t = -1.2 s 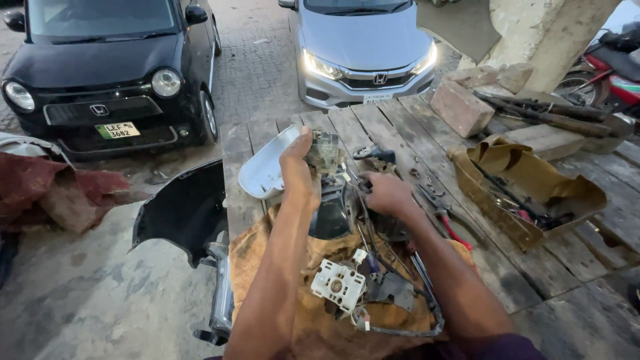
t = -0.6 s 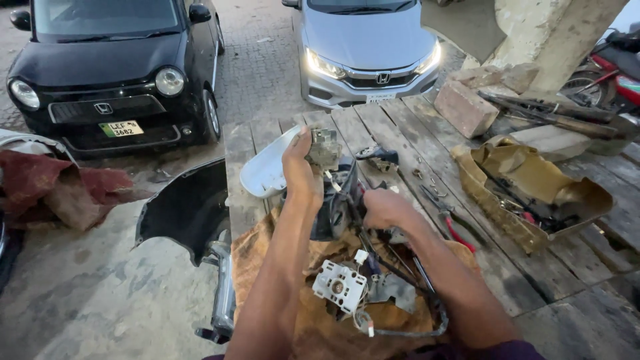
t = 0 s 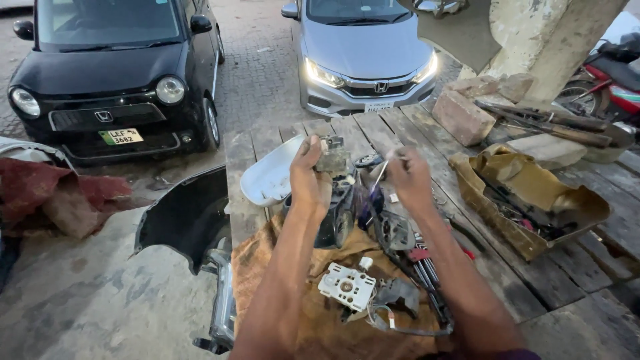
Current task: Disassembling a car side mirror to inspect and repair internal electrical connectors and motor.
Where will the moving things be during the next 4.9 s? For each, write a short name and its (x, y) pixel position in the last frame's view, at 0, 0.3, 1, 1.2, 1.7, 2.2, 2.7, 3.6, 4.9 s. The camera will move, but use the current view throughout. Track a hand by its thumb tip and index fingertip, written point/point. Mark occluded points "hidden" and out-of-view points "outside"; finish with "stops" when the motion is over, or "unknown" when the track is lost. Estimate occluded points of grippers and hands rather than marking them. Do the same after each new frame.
grey mirror folding motor unit: (331, 156) (337, 158) (338, 161) (337, 161) (338, 163) (339, 165) (338, 163) (355, 177) (361, 182)
blue-handled screwdriver: (375, 187) (366, 193) (372, 177) (372, 176) (373, 176) (373, 179) (369, 183) (377, 214) (372, 224)
left hand: (311, 143)/(308, 140) (316, 144)/(315, 140) (324, 142)/(315, 140) (327, 140)/(321, 138) (325, 142)/(318, 143) (332, 140)/(319, 141) (329, 131)/(323, 128) (350, 150)/(352, 162) (371, 163)/(361, 175)
right hand: (387, 161)/(384, 161) (365, 171)/(364, 169) (360, 170)/(358, 168) (360, 171)/(358, 168) (362, 170)/(360, 167) (361, 172)/(358, 170) (363, 173)/(356, 172) (368, 170)/(369, 196) (338, 201)/(353, 204)

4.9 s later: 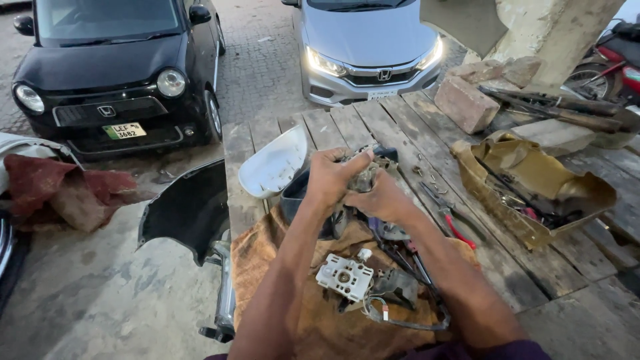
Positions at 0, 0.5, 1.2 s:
grey mirror folding motor unit: (361, 174) (359, 177) (340, 156)
blue-handled screwdriver: (373, 217) (378, 208) (385, 193)
left hand: (370, 154)/(361, 168) (365, 153)/(354, 168) (336, 121)/(349, 137)
right hand: (339, 194)/(354, 197) (340, 199)/(350, 195) (368, 145)/(376, 175)

